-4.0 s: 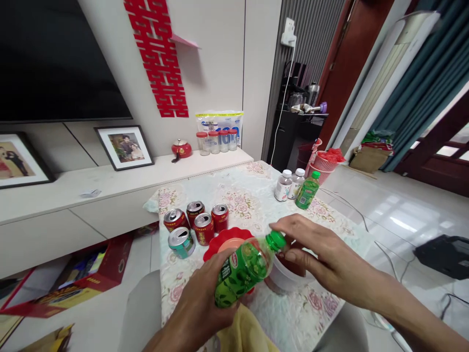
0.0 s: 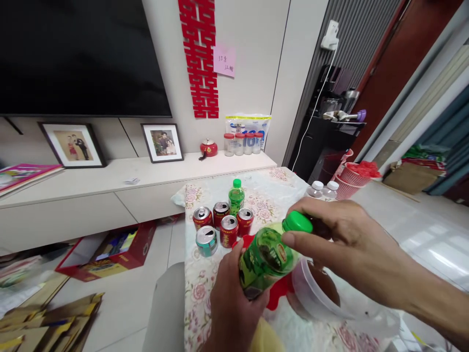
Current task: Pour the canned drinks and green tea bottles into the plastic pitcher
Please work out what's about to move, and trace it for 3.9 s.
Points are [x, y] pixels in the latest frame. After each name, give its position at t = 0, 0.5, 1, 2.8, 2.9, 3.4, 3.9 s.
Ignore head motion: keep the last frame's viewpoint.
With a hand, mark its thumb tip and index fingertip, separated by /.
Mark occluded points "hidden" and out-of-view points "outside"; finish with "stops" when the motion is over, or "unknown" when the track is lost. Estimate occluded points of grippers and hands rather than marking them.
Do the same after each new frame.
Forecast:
green tea bottle: [267, 258] [269, 283] [283, 291] [273, 262] [274, 262] [273, 260] [278, 258]
green bottle cap: [298, 224] [302, 247] [329, 267] [418, 292] [417, 293] [416, 296] [421, 298]
left hand: [255, 277]/[239, 244] [252, 308]/[253, 273] [256, 309]/[260, 283] [233, 267]/[253, 242] [231, 266]/[254, 240] [230, 258]/[251, 235] [228, 253]/[253, 235]
right hand: [281, 233]/[307, 248] [299, 253]/[293, 256] [331, 274]/[315, 269] [423, 300]/[410, 276] [421, 300]/[409, 276] [422, 305]/[407, 278] [427, 308]/[413, 283]

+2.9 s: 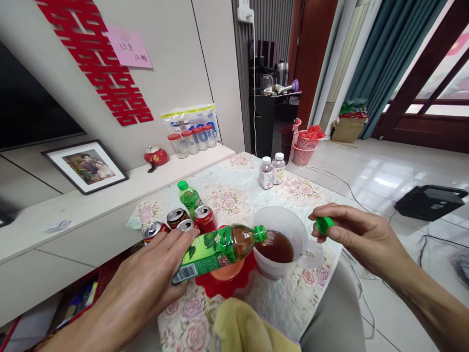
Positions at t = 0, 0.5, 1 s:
left hand: [179, 273]/[200, 237] [174, 267]/[197, 234] [163, 265]/[195, 233]

